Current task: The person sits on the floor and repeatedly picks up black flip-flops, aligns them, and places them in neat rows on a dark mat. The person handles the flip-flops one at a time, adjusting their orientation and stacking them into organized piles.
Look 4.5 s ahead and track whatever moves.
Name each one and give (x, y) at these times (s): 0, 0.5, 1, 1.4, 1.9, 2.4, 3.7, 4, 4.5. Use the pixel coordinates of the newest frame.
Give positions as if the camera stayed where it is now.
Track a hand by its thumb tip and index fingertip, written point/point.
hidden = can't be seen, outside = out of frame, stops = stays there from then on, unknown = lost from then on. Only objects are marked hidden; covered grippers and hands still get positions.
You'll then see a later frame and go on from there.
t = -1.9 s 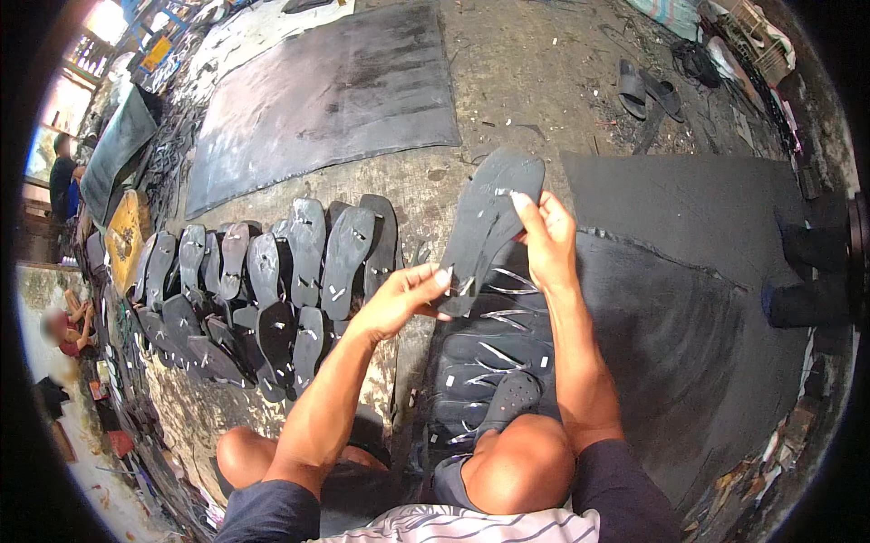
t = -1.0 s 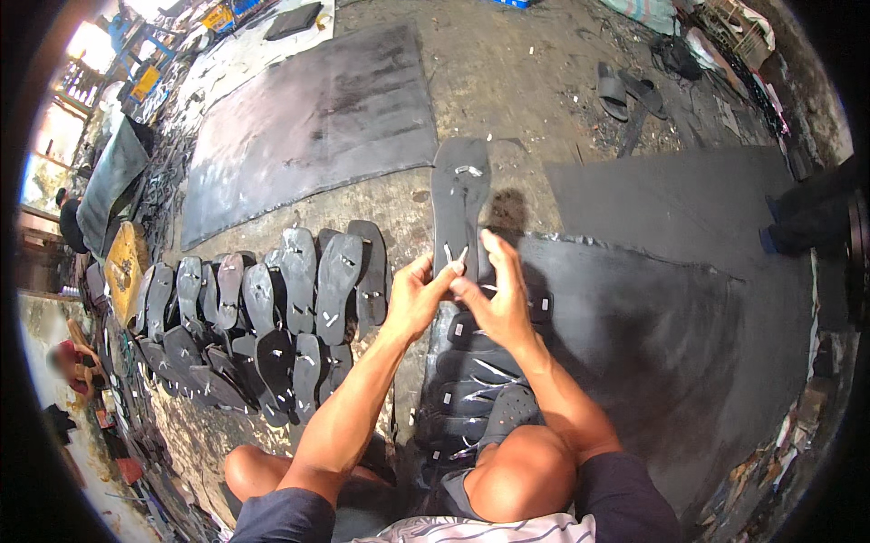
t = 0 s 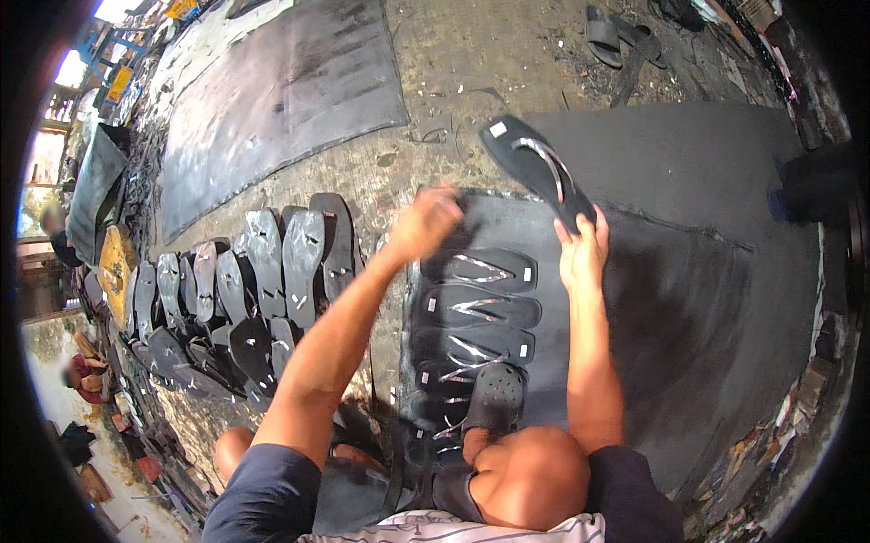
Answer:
black flip-flop with silver strap: (538, 171) (486, 224) (477, 231) (471, 211) (465, 224) stops
black flip-flop with silver strap: (302, 261) (302, 261) (302, 261) (302, 261) (287, 266) (431, 455) (602, 430) (617, 414) (529, 442)
left hand: (456, 215)/(449, 193) (422, 216)/(413, 207) (422, 233)/(407, 227) (467, 236)/(459, 196) (285, 263)/(264, 242) (400, 465)/(415, 397) (407, 405)/(385, 389) (392, 383)/(392, 382) (440, 402)/(434, 386)
right hand: (581, 215)/(590, 202) (537, 234)/(546, 213) (522, 242)/(534, 222) (497, 236)/(514, 200) (491, 224)/(513, 192) (426, 461)/(434, 413) (620, 441)/(630, 416) (641, 440)/(641, 423) (574, 451)/(585, 433)

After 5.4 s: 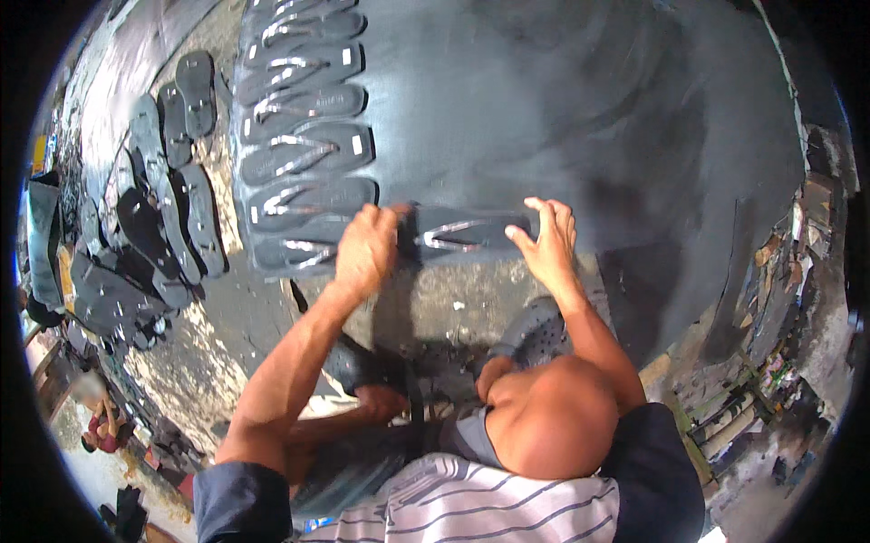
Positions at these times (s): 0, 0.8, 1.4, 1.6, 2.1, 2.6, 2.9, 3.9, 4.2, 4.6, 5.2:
black flip-flop with silver strap: (469, 235) (445, 231) (458, 234) stops
black flip-flop with silver strap: (174, 224) (174, 224) (249, 9) outside (547, 12) (435, 144) (454, 157) (465, 191) (459, 192) stops
black flip-flop with silver strap: hidden hidden (173, 227) (173, 227) (173, 227) (173, 227) (173, 227) (173, 227) (173, 227) (182, 217) (197, 138)
left hand: (397, 238)/(400, 207) (339, 146)/(344, 113) (268, 79)/(261, 51) (340, 76)/(332, 24) (468, 111)/(454, 58) (440, 86)/(445, 70) (383, 116)/(411, 141) (403, 214)/(412, 188) (399, 184)/(401, 150) (207, 221)/(177, 219) (234, 172)/(169, 130)
right hand: (512, 227)/(530, 200) (513, 203)/(513, 178) (449, 36)/(445, 17) (376, 27)/(378, 27) (596, 0)/outside (498, 116)/(496, 78) (540, 158)/(536, 129) (513, 201)/(524, 166) (533, 195)/(533, 173) (549, 173)/(552, 145) (477, 136)/(473, 108)

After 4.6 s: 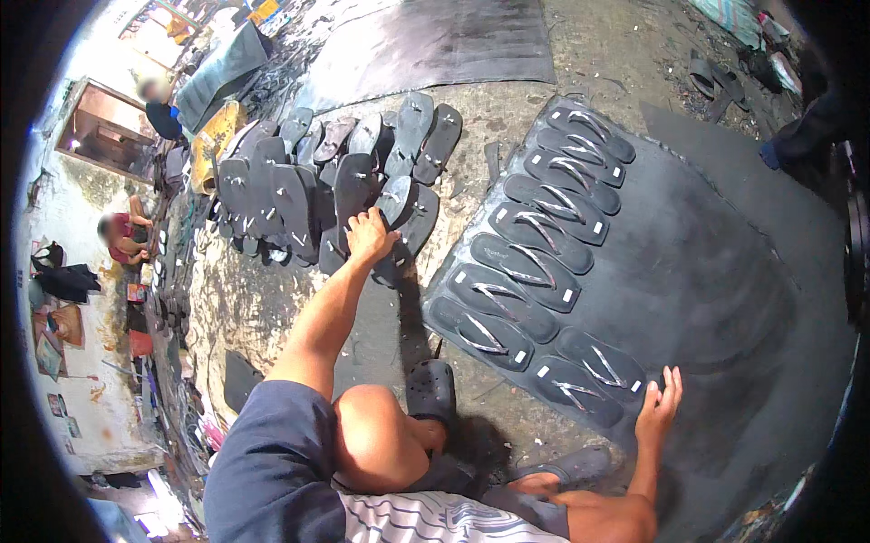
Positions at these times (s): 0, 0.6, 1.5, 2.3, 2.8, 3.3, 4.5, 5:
black flip-flop with silver strap: (386, 217) (511, 217) (703, 324) (616, 327) (610, 324) (615, 329) stops
black flip-flop with silver strap: (412, 231) (412, 231) (412, 231) (412, 231) (412, 231) (399, 225) (429, 210) (480, 235)
black flip-flop with silver strap: hidden hidden hidden hidden hidden (391, 199) (435, 285) (447, 286)
left hand: (395, 236)/(372, 210) (490, 248)/(469, 172) (645, 326)/(636, 333) (574, 300)/(565, 286) (570, 305)/(563, 286) (395, 224)/(361, 191) (401, 219)/(394, 200) (460, 215)/(464, 187)
right hand: (654, 386)/(666, 368) (642, 344)/(647, 323) (716, 315)/(728, 299) (645, 344)/(657, 333) (642, 348)/(657, 338) (676, 346)/(692, 323) (466, 270)/(457, 225) (489, 206)/(494, 198)

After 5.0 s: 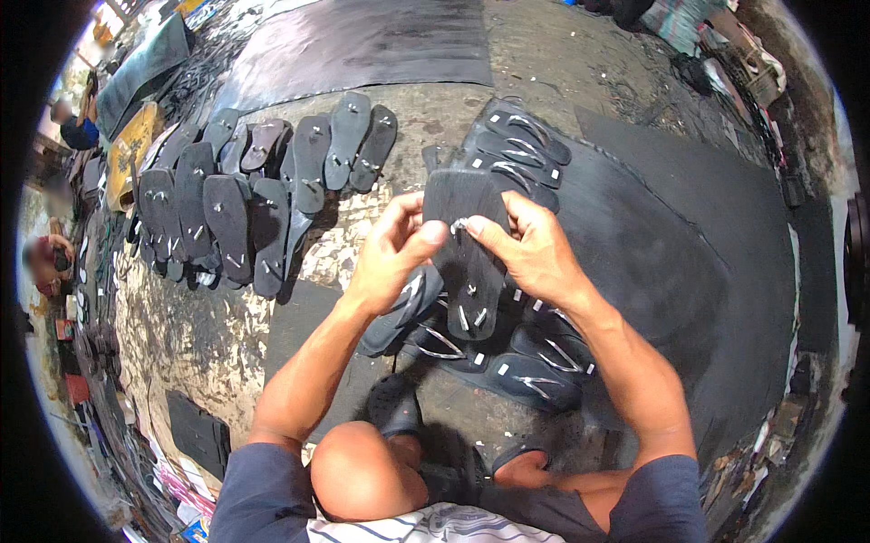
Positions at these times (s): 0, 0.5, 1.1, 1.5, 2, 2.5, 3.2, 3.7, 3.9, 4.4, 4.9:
black flip-flop with silver strap: (466, 251) (668, 234) (622, 192) (639, 231) (583, 196) (593, 291) (567, 290) (572, 295) (568, 292) stops
black flip-flop with silver strap: (401, 310) (401, 310) (401, 310) (401, 310) (401, 310) (401, 310) (401, 310) (401, 310) (401, 310) (415, 278) (555, 277)
black flip-flop with silver strap: hidden (383, 266) (383, 266) (383, 266) (383, 266) (383, 266) (383, 266) (383, 266) (383, 266) (387, 311) (534, 287)
left hand: (440, 230)/(436, 199) (588, 256)/(579, 253) (588, 222)/(582, 227) (605, 269)/(602, 267) (559, 230)/(556, 229) (556, 243)/(546, 252) (530, 268)/(522, 262) (534, 276)/(543, 259) (543, 292)/(552, 266) (423, 302)/(405, 233) (553, 297)/(527, 208)
right hand: (474, 221)/(472, 211) (677, 188)/(659, 167) (642, 291)/(635, 289) (619, 275)/(616, 262) (498, 398)/(492, 392) (629, 302)/(630, 289) (602, 303)/(607, 288) (602, 305)/(609, 288) (607, 309)/(615, 289) (601, 296)/(608, 278) (557, 285)/(567, 255)

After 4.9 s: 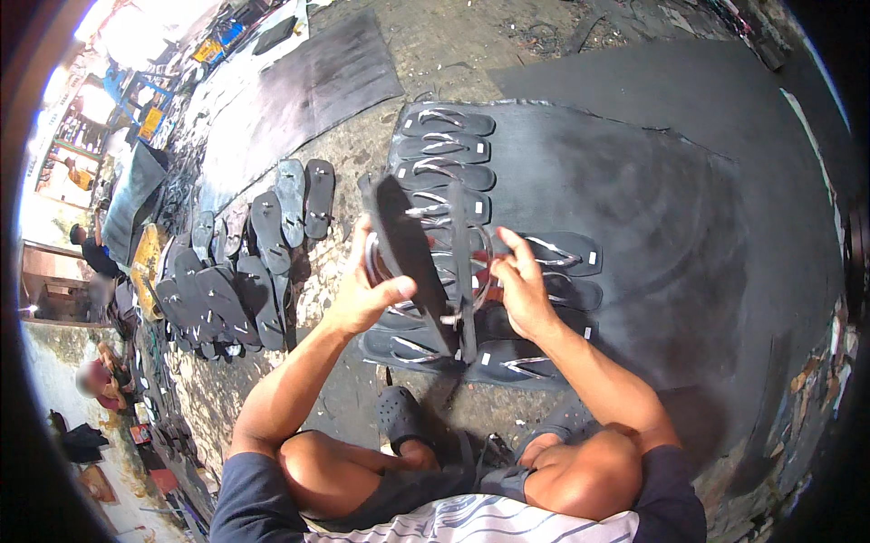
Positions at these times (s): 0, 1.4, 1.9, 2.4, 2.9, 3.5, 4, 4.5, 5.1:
black flip-flop with silver strap: (412, 265) (461, 293) (507, 213) (501, 195) (488, 204) (478, 244) (517, 146) (547, 209) (546, 218)
black flip-flop with silver strap: (465, 271) hidden (493, 313) stops
left hand: (417, 285)/(391, 207) (462, 260)/(459, 229) (492, 268)/(503, 277) (494, 256)/(503, 257) (489, 246)/(501, 255) (476, 256)/(488, 257) (445, 135)/(466, 139) (497, 209)/(485, 208) (495, 219)/(481, 210)
right hand: (486, 261)/(499, 225) (499, 260)/(500, 234) (560, 228)/(547, 217) (518, 242)/(507, 226) (496, 289)/(520, 232) (537, 250)/(538, 221) (620, 178)/(611, 157) (585, 214)/(595, 201) (584, 229)/(597, 216)

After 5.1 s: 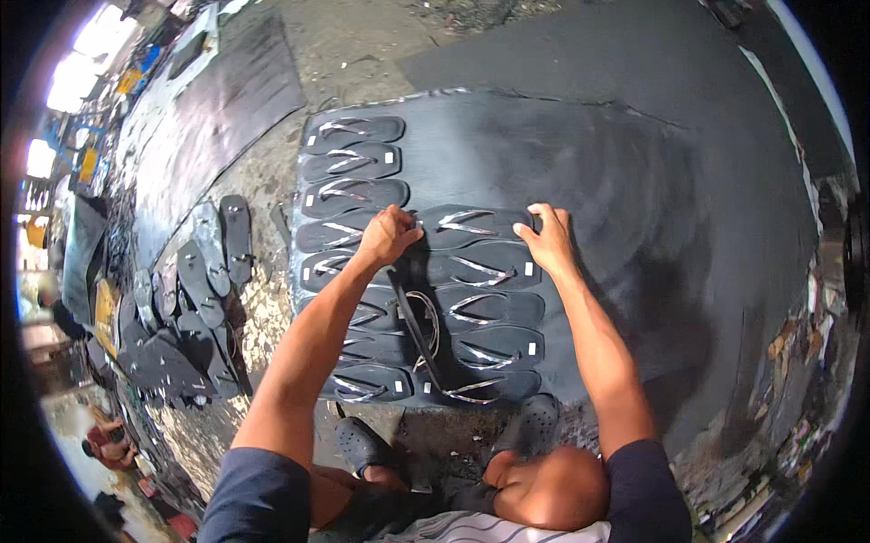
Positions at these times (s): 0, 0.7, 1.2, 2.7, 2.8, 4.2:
black flip-flop with silver strap: (416, 330) (383, 321) (363, 334) (136, 228) (57, 362) (469, 174)
left hand: (417, 231)/(402, 220) (373, 304)/(376, 273) (351, 307)/(349, 269) (187, 275)/(185, 262) (73, 345)/(81, 334) (416, 174)/(404, 175)
right hand: (521, 228)/(535, 209) (399, 295)/(397, 267) (379, 296)/(374, 263) (496, 234)/(461, 213) (536, 210)/(503, 194) (519, 177)/(530, 158)

